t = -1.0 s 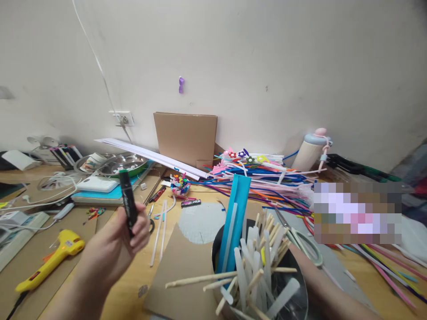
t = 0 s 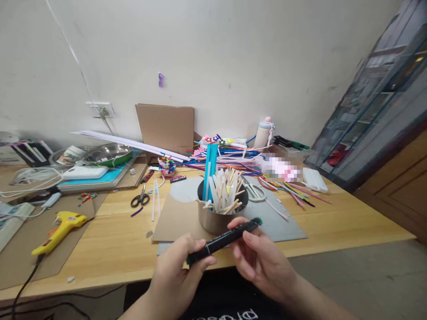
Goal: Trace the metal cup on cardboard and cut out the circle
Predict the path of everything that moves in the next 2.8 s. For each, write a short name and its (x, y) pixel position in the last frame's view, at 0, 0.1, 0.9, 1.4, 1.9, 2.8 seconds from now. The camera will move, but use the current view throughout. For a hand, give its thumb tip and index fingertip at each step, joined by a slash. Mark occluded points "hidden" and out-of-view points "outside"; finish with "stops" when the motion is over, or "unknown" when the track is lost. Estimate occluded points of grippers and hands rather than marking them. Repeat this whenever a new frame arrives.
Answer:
black marker with green ends: (224, 240) (236, 245) (254, 253) (280, 232) (183, 222) (196, 233)
black marker cap: (196, 257) (209, 257) (224, 261) (183, 251) (169, 251) (158, 253)
left hand: (209, 258)/(204, 250) (218, 262)/(212, 255) (230, 263)/(221, 272) (187, 253)/(187, 248) (172, 254)/(172, 244) (164, 252)/(162, 251)
right hand: (242, 234)/(230, 233) (236, 237)/(226, 241) (230, 243)/(237, 262) (265, 221)/(265, 233) (171, 222)/(167, 221) (178, 233)/(181, 237)

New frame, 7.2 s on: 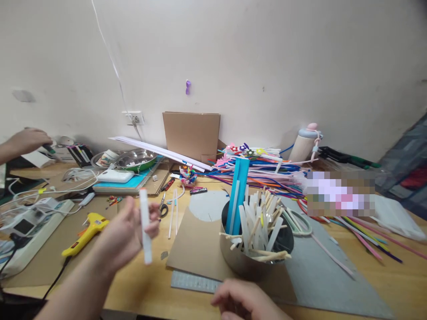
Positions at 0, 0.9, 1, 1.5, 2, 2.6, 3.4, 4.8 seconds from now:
thick white marker with orange ends: (145, 227) (223, 319) outside (204, 277) (200, 250) (221, 285) (207, 291) (218, 287)
white marker cap with orange tip: hidden outside outside (169, 301) (175, 294) (174, 297) (170, 302) (242, 298)
white marker cap with orange tip: hidden (252, 310) (252, 318) (227, 284) (212, 248) (240, 291) (233, 283) (152, 299)
left hand: (138, 199)/(154, 204) outside outside (168, 305)/(174, 291) (174, 298)/(177, 289) (176, 301)/(177, 292) (172, 314)/(176, 308) (153, 309)/(156, 310)
right hand: (219, 317)/(210, 306) (174, 318)/outside outside (175, 267)/(181, 270) (184, 251)/(186, 256) (194, 273)/(198, 278) (184, 305)/(192, 297) (185, 272)/(189, 272)

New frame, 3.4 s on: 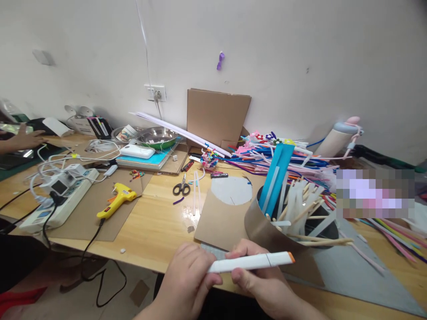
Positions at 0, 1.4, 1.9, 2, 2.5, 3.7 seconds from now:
thick white marker with orange ends: (251, 262) (260, 261) (234, 225) (238, 231) (250, 254) (185, 210)
white marker cap with orange tip: (213, 267) (290, 272) (247, 226) (250, 232) (278, 252) hidden
white marker cap with orange tip: (281, 259) (192, 262) (208, 265) (208, 266) (207, 260) hidden
left hand: (220, 277)/(218, 273) (195, 270)/(194, 272) (211, 271)/(209, 267) (211, 272)/(209, 267) (214, 262)/(212, 261) (181, 234)/(180, 232)
right hand: (231, 271)/(232, 266) (225, 243)/(226, 244) (217, 222)/(219, 229) (218, 227)/(220, 234) (227, 249)/(230, 256) (229, 267)/(223, 258)

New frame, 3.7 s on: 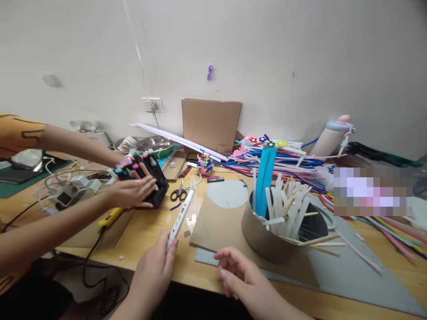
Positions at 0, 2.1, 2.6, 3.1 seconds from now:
thick white marker with orange ends: (181, 216) hidden (164, 180) hidden
marker with teal-green top: hidden hidden (155, 160) (156, 177)
left hand: (175, 239)/(176, 238) (174, 189)/(175, 182) (161, 166)/(158, 156) (163, 174)/(163, 163)

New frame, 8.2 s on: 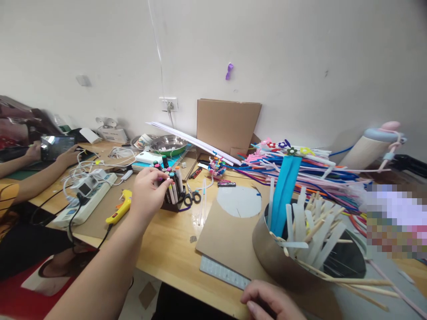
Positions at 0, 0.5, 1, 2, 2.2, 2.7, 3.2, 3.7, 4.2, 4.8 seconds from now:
thin white pen with red end: hidden hidden hidden (168, 187) (167, 187) (245, 259) (257, 296) (233, 224) (234, 240) (263, 298)
small white pen cap: hidden hidden hidden hidden hidden (228, 268) (213, 302) (212, 271) (212, 272) (208, 268)
left hand: (170, 179)/(168, 179) (174, 186)/(172, 184) (172, 183)/(169, 186) (166, 173)/(162, 177) (152, 169)/(153, 175) (219, 261)/(218, 257) (202, 281)/(195, 311) (209, 274)/(214, 274) (209, 275)/(212, 276) (207, 273)/(211, 272)

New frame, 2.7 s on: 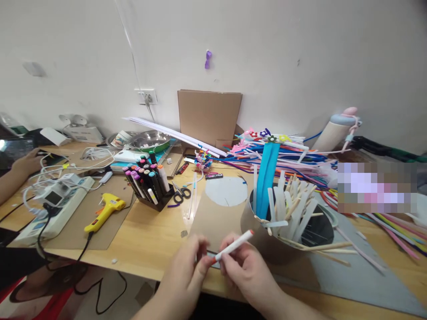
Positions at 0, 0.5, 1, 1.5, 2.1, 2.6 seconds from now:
thin white pen with red end: (234, 245) (246, 278) (222, 214) (223, 229) (252, 278) (289, 291)
small white pen cap: (218, 257) (206, 292) (204, 262) (204, 263) (199, 260) (179, 222)
left hand: (209, 252)/(209, 248) (193, 274)/(189, 304) (202, 265)/(206, 264) (201, 266)/(205, 267) (199, 265)/(203, 263) (182, 220)/(183, 223)
right hand: (212, 252)/(219, 257) (220, 268)/(224, 279) (208, 215)/(207, 219) (211, 229)/(212, 236) (230, 269)/(220, 269) (263, 280)/(251, 278)

